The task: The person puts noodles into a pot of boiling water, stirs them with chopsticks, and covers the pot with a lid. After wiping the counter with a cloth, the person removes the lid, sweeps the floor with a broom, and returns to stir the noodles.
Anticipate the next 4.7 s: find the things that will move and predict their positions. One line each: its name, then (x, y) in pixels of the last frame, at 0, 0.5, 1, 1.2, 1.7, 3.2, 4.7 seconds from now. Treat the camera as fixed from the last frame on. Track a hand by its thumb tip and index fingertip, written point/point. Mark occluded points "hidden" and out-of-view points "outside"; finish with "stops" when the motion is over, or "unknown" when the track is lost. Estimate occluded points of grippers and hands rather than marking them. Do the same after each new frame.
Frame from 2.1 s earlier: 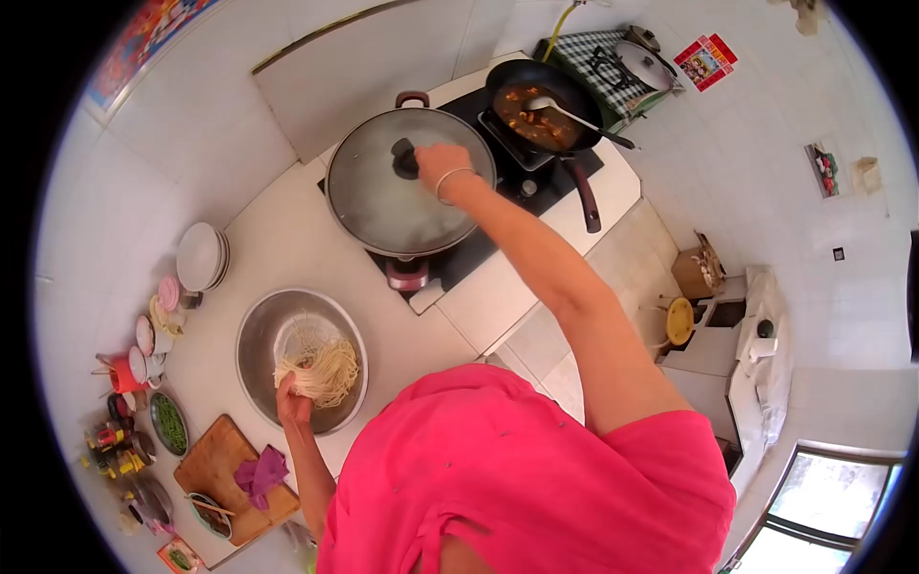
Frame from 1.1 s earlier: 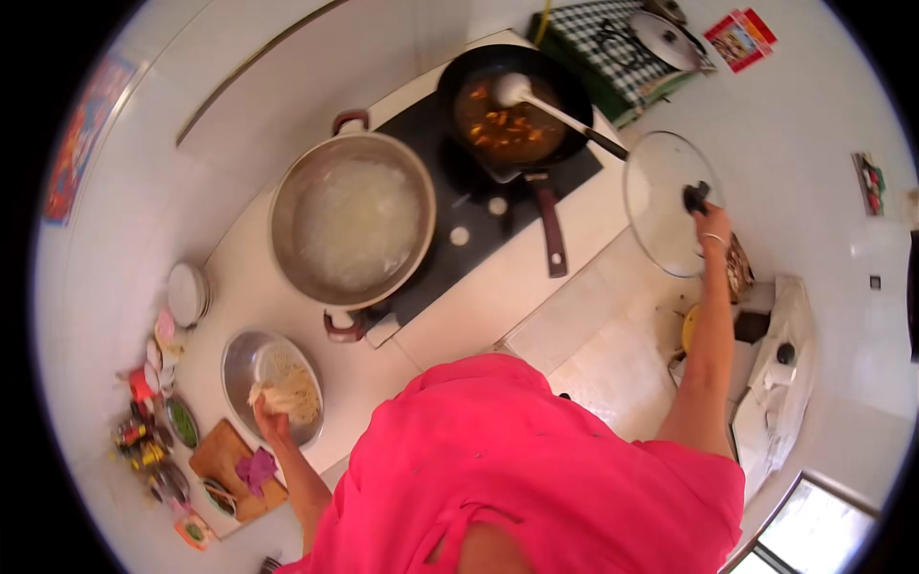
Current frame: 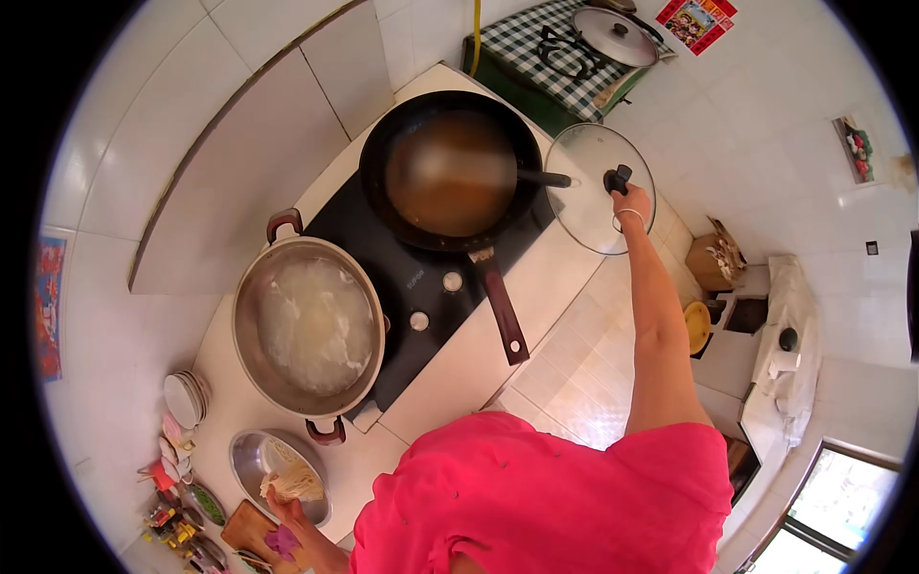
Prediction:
glass pot lid with black handle: (600, 188) (575, 209) (571, 212) (569, 237) stops
bundle of noodles: (293, 481) (293, 481) (292, 482) (279, 492) (243, 517) (179, 483) (304, 342)
left hand: (268, 487)/(269, 474) (270, 488)/(270, 476) (270, 493)/(269, 481) (268, 495)/(266, 484) (225, 542)/(216, 528) unknown
right hand: (616, 193)/(624, 190) (583, 211)/(596, 202) (592, 202)/(614, 206) (619, 203)/(633, 197) (517, 199)/(523, 167) (133, 526)/(120, 481) (300, 394)/(286, 386)

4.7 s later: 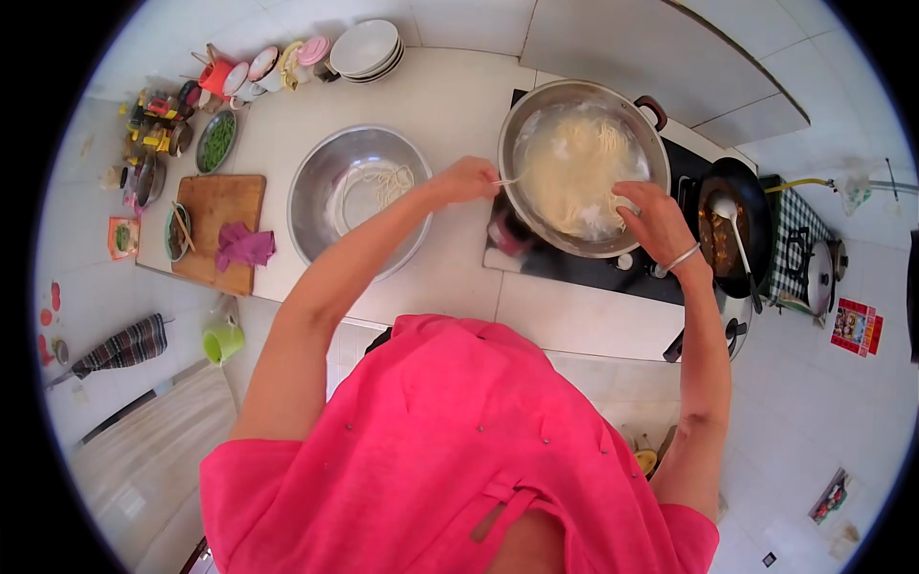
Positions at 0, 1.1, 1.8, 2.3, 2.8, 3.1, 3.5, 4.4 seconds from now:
pair of wooden chopsticks: (184, 230) (184, 230) (184, 230) (184, 230) (184, 230) (187, 225) (338, 133) (601, 175)
left hand: (492, 192)/(494, 187) (402, 222)/(399, 212) (527, 132)/(538, 118) (270, 193)/(271, 190) (191, 237)/(188, 242) (207, 242)/(203, 245) (300, 218)/(313, 234) (412, 278)/(413, 270)
right hand: (625, 211)/(621, 192) (479, 284)/(472, 271) (541, 276)/(533, 262) (475, 261)/(468, 260) (326, 238)/(319, 228) (318, 234)/(314, 224) (309, 213)/(290, 196) (627, 162)/(608, 166)

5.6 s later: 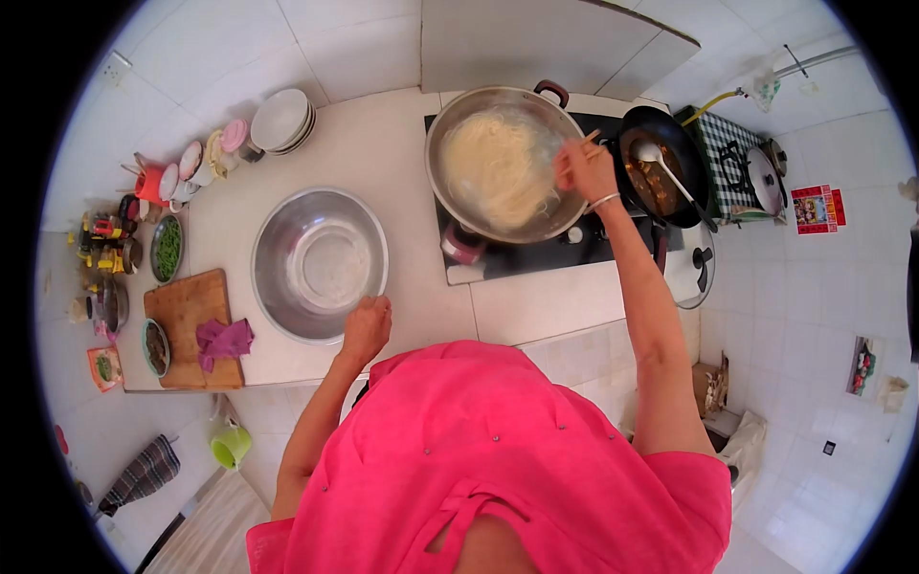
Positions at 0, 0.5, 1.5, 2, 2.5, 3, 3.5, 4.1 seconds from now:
glass pot lid with black handle: (691, 265) (691, 265) (691, 265) (691, 265) (691, 265) (691, 265) (694, 257) (740, 308)
pair of wooden chopsticks: (563, 158) (556, 144) (558, 150) (548, 130) (586, 146) (819, 269) (712, 271) (767, 324)
left hand: (387, 312)/(385, 309) (387, 310)/(385, 310) (384, 309)/(384, 307) (388, 307)/(387, 305) (444, 312)/(439, 308) (469, 330)/(463, 329) (477, 316)/(471, 318) (436, 329)/(438, 333)
right hand: (568, 141)/(560, 159) (573, 119)/(570, 136) (560, 122)/(566, 131) (545, 112)/(548, 121) (597, 139)/(595, 142) (822, 260)/(812, 256) (704, 263)/(710, 264) (761, 320)/(767, 312)

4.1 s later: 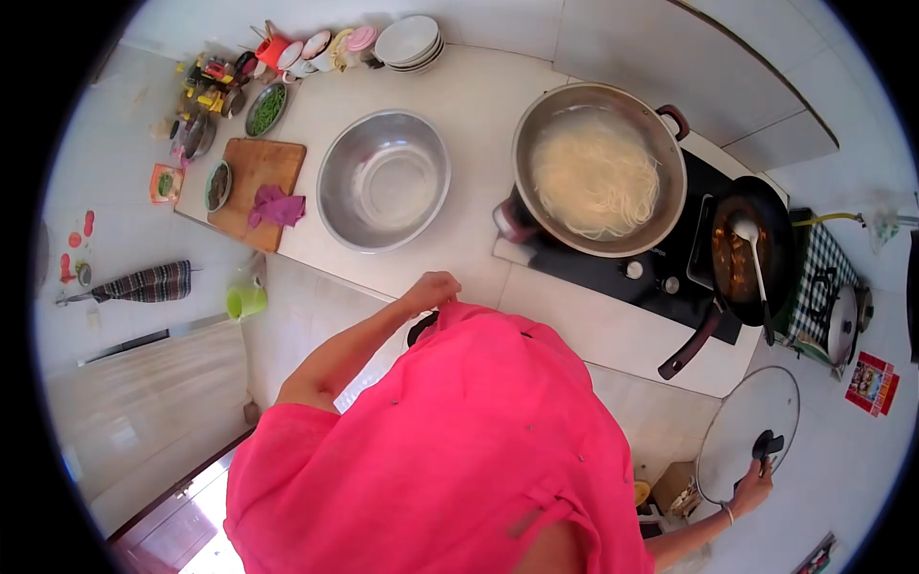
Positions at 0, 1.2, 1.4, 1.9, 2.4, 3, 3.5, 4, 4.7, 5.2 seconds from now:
glass pot lid with black handle: (748, 435) (690, 288) (690, 300) (683, 266) (604, 174) (600, 166) (563, 166) (564, 183) stops
large steel basin: (383, 181) (383, 181) (383, 181) (383, 181) (383, 181) (378, 194) (330, 253) (248, 372) (187, 360) (156, 365)
pair of wooden chopsticks: (761, 468) (730, 368) (729, 376) (726, 335) (669, 246) (654, 232) (612, 174) (233, 319) (190, 321) (164, 332)
left hand: (455, 287)/(456, 291) (422, 200)/(422, 194) (423, 192)/(419, 189) (529, 134)/(531, 129) (372, 180)/(373, 171) (349, 230)/(353, 226) (329, 313)/(334, 301) (284, 412)/(283, 401) (201, 391)/(206, 389) (151, 365)/(142, 360)
right hand: (758, 460)/(769, 456) (709, 346)/(733, 325) (711, 356)/(733, 337) (709, 313)/(730, 294) (615, 186)/(632, 168) (602, 176)/(622, 159) (519, 127)/(535, 108) (232, 333)/(234, 321) (186, 327)/(192, 322) (162, 337)/(165, 332)

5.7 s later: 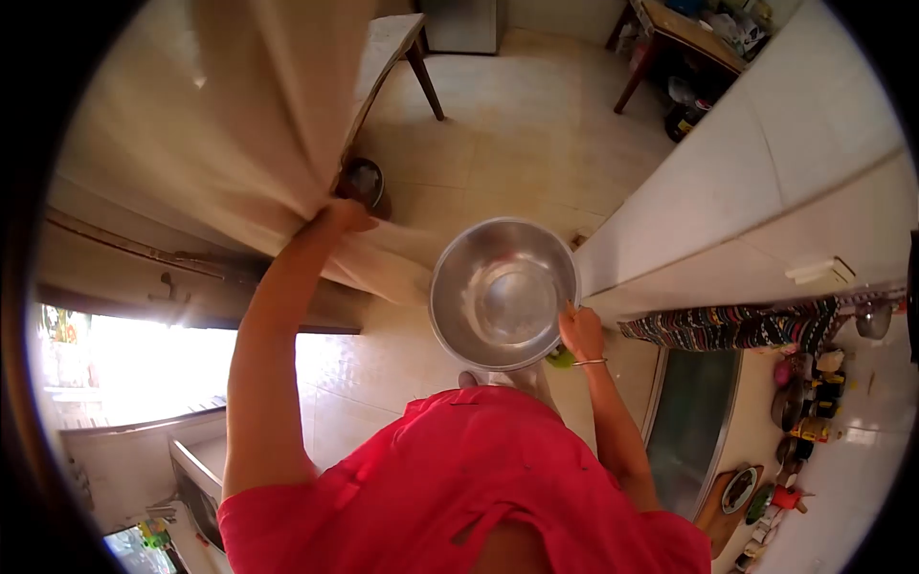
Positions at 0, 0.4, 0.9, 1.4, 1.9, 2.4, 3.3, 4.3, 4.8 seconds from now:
large steel basin: (504, 293) (444, 92) (376, 22) (346, 20) (324, 47) (311, 65) hidden hidden hidden
pair of wooden chopsticks: (573, 323) (517, 163) (462, 87) (414, 69) (414, 87) (373, 225) (306, 501) outside outside
left hand: (371, 230)/(360, 220) (283, 217)/(283, 217) (302, 294)/(293, 298) (390, 347)/(387, 370) (487, 427)/(500, 448) (542, 506)/(558, 512) (462, 405)/(473, 392) outside outside
right hand: (564, 308)/(571, 322) (502, 141)/(503, 157) (447, 60)/(448, 69) (397, 41)/(401, 45) (379, 63)/(386, 72) (363, 242)/(367, 235) (304, 519)/(306, 508) outside outside

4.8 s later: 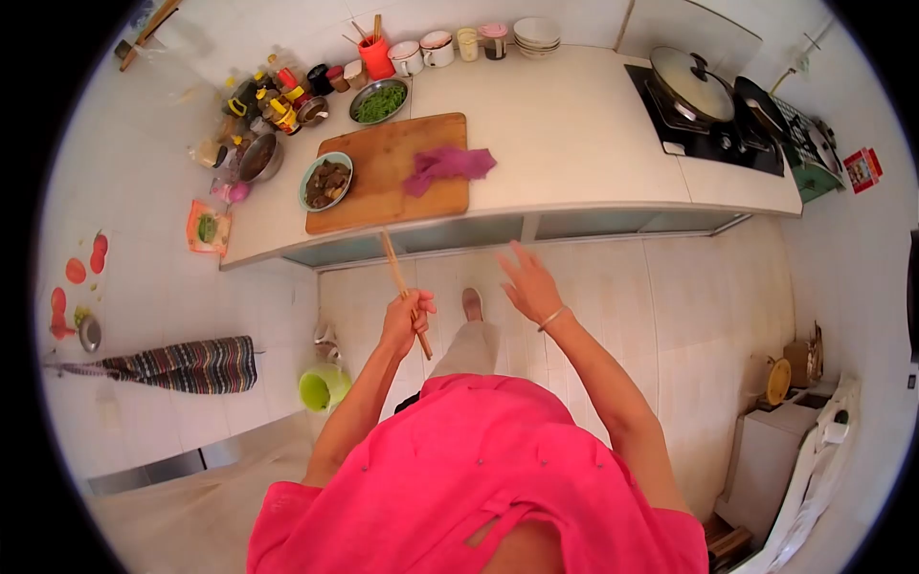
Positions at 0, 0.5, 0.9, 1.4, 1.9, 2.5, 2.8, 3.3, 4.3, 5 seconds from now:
pair of wooden chopsticks: (406, 296) (384, 203) (421, 177) (509, 127) (590, 100) (556, 76) (521, 80) (542, 58) (565, 91) (561, 89)
purple cloth: (448, 166) (447, 161) (477, 151) (717, 235) (612, 116) (580, 143) stops
left hand: (415, 290)/(429, 296) (393, 204)/(403, 211) (429, 178)/(439, 185) (522, 134)/(526, 142) (604, 103)/(598, 100) (559, 80)/(562, 74) (516, 65)/(540, 70) (523, 76)/(539, 86) (383, 100)/(384, 103) (392, 95)/(391, 97)
right hand: (507, 286)/(499, 256) (446, 173)/(433, 165) (495, 158)/(485, 150) (706, 239)/(711, 232) (629, 112)/(625, 109) (578, 119)/(582, 124) (549, 97)/(543, 80) (551, 58)/(545, 56) (578, 79)/(574, 88) (575, 78)/(571, 87)

